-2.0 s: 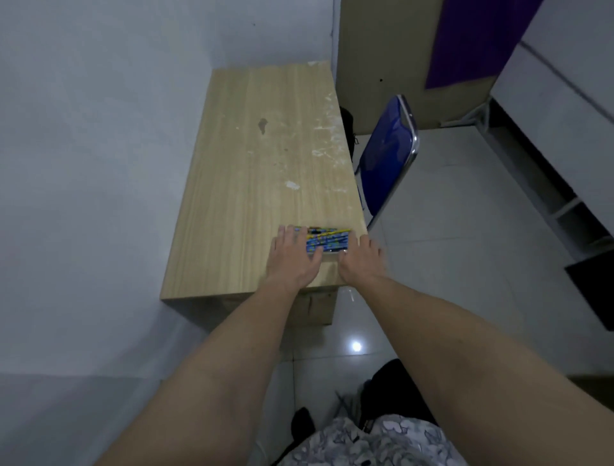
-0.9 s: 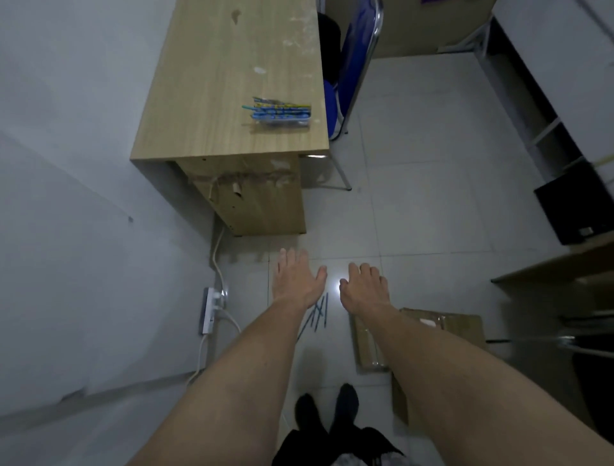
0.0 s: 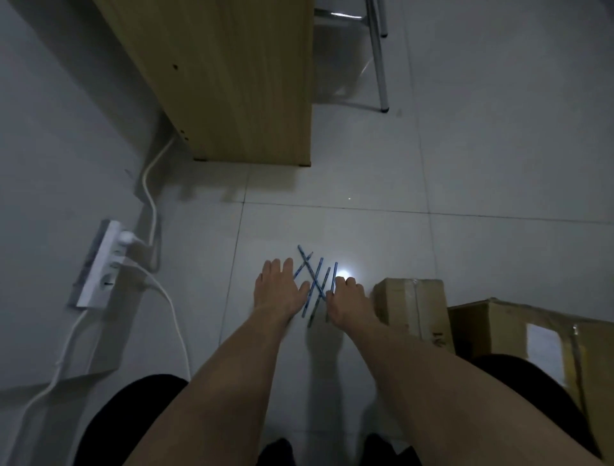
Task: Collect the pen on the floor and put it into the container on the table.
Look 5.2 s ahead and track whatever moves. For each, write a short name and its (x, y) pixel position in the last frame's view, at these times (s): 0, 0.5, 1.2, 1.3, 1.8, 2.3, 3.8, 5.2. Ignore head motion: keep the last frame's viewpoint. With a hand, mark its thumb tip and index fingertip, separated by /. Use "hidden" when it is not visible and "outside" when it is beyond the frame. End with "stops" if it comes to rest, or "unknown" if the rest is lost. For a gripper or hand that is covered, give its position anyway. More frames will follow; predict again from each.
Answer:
bunch of blue pens: (302, 265) (301, 268) (297, 272) (295, 271) (295, 266) (294, 263) (294, 240) (323, 189)
bunch of blue pens: (326, 283) (333, 278) (316, 274) (314, 276) (342, 267) (332, 270) (337, 262) (369, 212)
left hand: (306, 280)/(287, 258) (304, 296)/(295, 278) (290, 292)/(284, 286) (289, 292)/(283, 286) (292, 282)/(290, 280) (294, 280)/(297, 279) (292, 249)/(299, 262) (329, 201)/(330, 220)
right hand: (330, 289)/(336, 284) (333, 286)/(333, 284) (316, 279)/(322, 278) (314, 282)/(319, 280) (338, 282)/(337, 281) (323, 284)/(328, 287) (333, 265)/(332, 274) (362, 215)/(353, 224)

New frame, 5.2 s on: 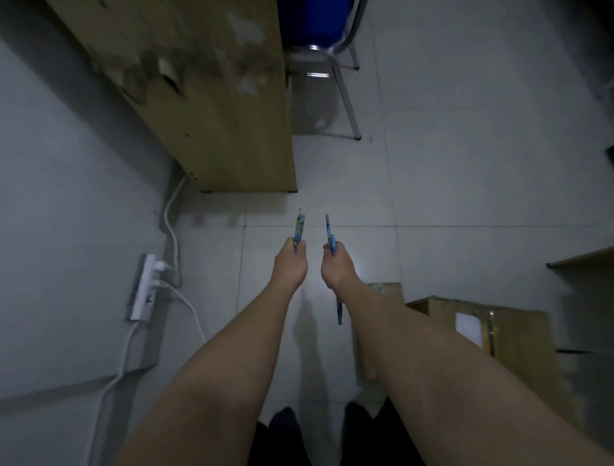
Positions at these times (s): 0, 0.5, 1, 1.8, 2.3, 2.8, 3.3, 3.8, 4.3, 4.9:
bunch of blue pens: (298, 232) outside outside outside outside outside outside outside outside hidden
bunch of blue pens: (332, 244) outside hidden outside outside outside outside stops
left hand: (302, 240)/(304, 252) outside outside outside outside outside outside outside outside outside
right hand: (326, 247)/(322, 252) outside outside outside outside outside outside outside outside outside

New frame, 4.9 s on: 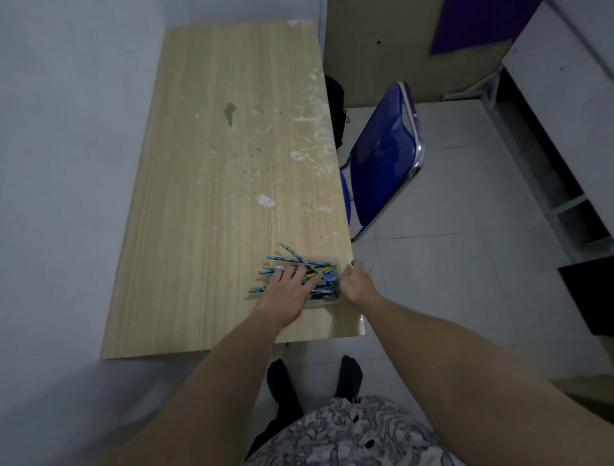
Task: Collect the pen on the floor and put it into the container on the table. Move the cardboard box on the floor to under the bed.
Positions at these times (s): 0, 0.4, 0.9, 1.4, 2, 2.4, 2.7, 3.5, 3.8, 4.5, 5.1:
large cardboard box with white label: hidden hidden hidden hidden outside outside outside outside outside (455, 454) (454, 454)
left hand: (309, 292)/(317, 269) (295, 293)/(315, 274) (311, 282)/(310, 276) (324, 265)/(321, 249) (381, 377)/(373, 346) outside/(476, 453) outside outside outside outside/(472, 456) outside/(475, 454)
right hand: (347, 271)/(352, 266) (342, 272)/(346, 265) (339, 267)/(341, 265) (357, 262)/(361, 256) (414, 385)/(422, 366) outside outside outside outside outside outside

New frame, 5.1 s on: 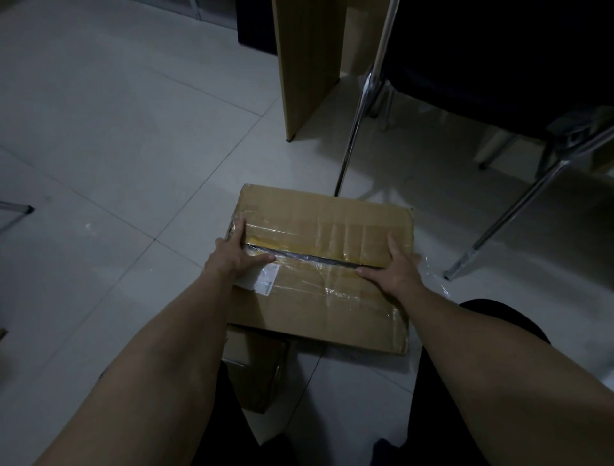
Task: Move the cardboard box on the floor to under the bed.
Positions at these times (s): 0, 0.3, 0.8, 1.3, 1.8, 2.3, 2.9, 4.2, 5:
large cardboard box with white label: (321, 266) (328, 253) (242, 211) outside outside outside outside outside outside
left hand: (277, 258)/(243, 217) (266, 230)/(221, 182) unknown
right hand: (351, 269)/(392, 232) (368, 242)/(416, 197) unknown

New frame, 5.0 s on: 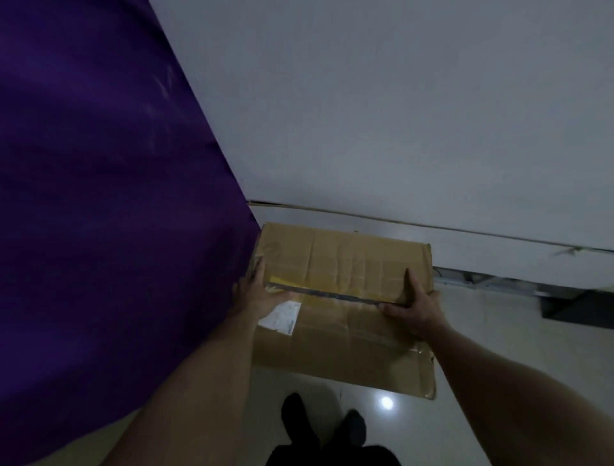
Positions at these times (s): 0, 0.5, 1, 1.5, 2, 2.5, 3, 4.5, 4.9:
large cardboard box with white label: (342, 305) (338, 299) (333, 293) (328, 290) (328, 284) (328, 284) (332, 304) stops
left hand: (295, 291)/(260, 255) (306, 289)/(283, 265) (304, 294)/(286, 274) (317, 304)/(307, 286) (318, 297)/(307, 281) (318, 298)/(307, 280) (305, 263)/(288, 238) outside unknown
right hand: (378, 307)/(411, 269) (352, 301)/(377, 279) (344, 303)/(364, 286) (335, 312)/(348, 295) (337, 304)/(348, 287) (336, 303)/(346, 286) (329, 269)/(343, 245) outside outside

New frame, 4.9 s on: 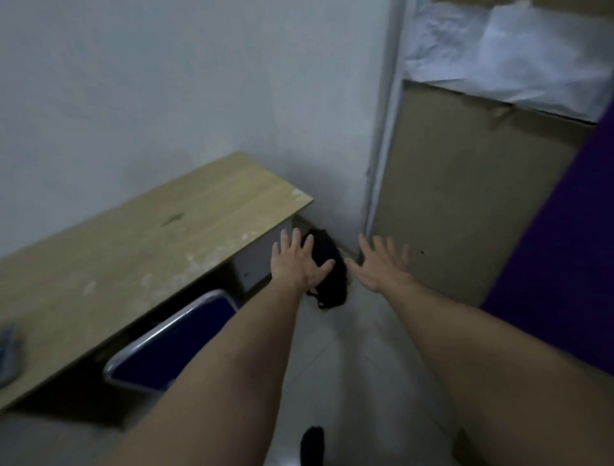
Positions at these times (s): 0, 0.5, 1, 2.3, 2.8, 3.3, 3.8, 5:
small cardboard box: hidden outside outside outside outside outside outside (172, 437)
left hand: (332, 260)/(309, 234) (149, 391)/(113, 370) outside outside outside outside outside outside/(72, 413)
right hand: (345, 257)/(362, 233) (164, 384)/(183, 338) outside outside outside outside outside outside/(193, 450)

